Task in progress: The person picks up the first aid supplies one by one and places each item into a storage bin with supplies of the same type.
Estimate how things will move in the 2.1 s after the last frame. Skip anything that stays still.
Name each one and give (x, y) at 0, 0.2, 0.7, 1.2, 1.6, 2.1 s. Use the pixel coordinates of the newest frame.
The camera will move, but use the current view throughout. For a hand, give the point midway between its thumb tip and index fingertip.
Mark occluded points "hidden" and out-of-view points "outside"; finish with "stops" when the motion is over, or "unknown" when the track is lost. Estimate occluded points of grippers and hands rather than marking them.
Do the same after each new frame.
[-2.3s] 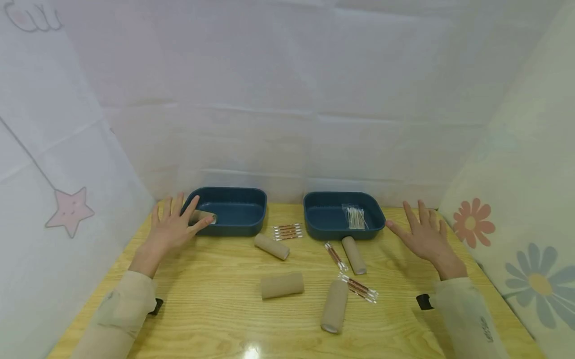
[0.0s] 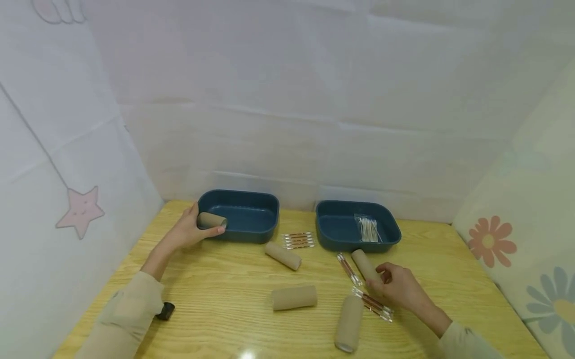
slim beige bandage roll: (367, 269) (367, 268) (370, 269) (363, 263) (351, 254) (327, 243)
right hand: (364, 277) (364, 278) (370, 276) (365, 268) (353, 259) (331, 250)

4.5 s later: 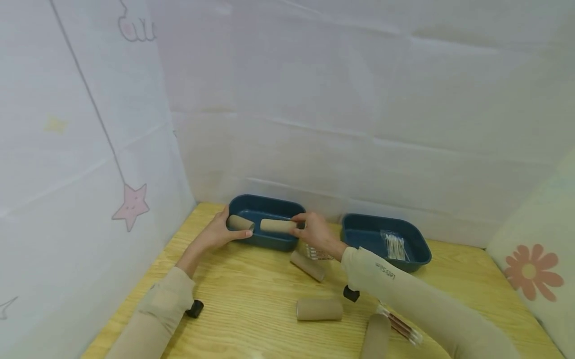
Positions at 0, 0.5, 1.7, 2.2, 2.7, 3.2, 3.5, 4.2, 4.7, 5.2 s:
slim beige bandage roll: hidden (271, 234) (276, 215) stops
slim beige bandage roll: (307, 266) (307, 266) (307, 266) (307, 266) (308, 265) (308, 264) (308, 264) (309, 263) (314, 260) (316, 253)

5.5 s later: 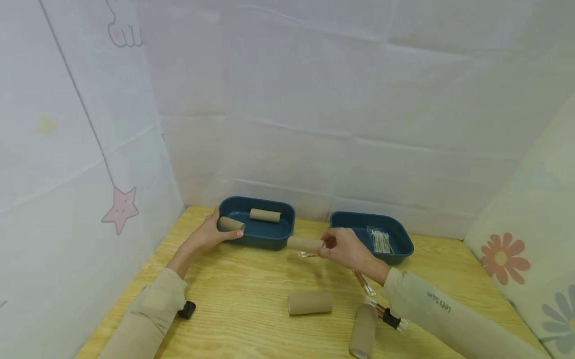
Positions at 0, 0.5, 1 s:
slim beige bandage roll: (305, 244) (302, 235) (299, 228)
right hand: (311, 247) (307, 237) (304, 229)

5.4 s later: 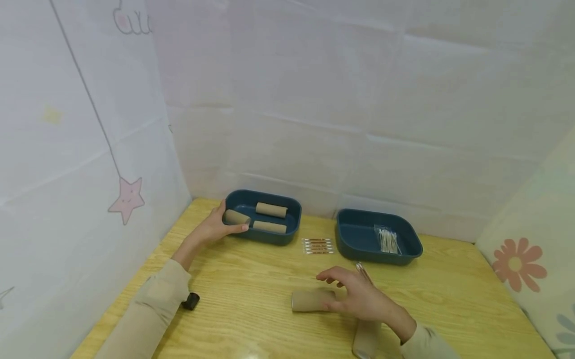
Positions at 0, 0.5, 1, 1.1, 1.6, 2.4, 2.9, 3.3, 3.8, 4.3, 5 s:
thick beige bandage roll: (314, 300) (314, 300) (314, 301) (314, 301) (314, 300) (314, 295) (310, 283) (309, 264) (306, 244) (303, 233) (294, 222)
right hand: (311, 291) (310, 297) (308, 301) (307, 301) (306, 302) (307, 296) (303, 284) (302, 265) (299, 246) (296, 235) (290, 226)

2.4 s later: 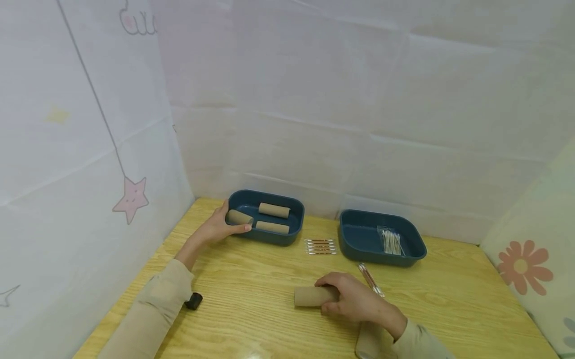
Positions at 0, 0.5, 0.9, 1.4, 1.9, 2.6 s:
thick beige bandage roll: (316, 296) (312, 284) (312, 265) (309, 244) (306, 233) (297, 223)
right hand: (310, 297) (306, 284) (305, 265) (302, 247) (299, 236) (292, 227)

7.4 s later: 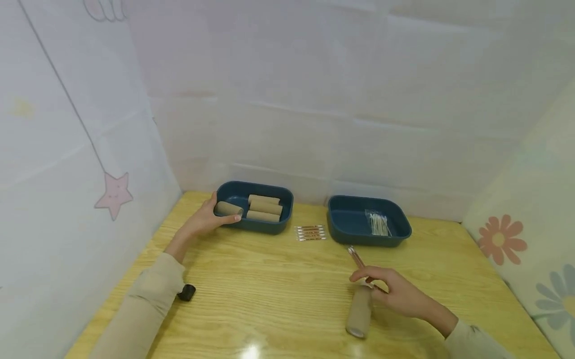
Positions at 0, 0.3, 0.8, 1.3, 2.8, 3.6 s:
thick beige bandage roll: (360, 311) (360, 311) (360, 312) (358, 311) (306, 245) (284, 220)
right hand: (353, 284) (359, 292) (354, 297) (353, 299) (305, 242) (285, 221)

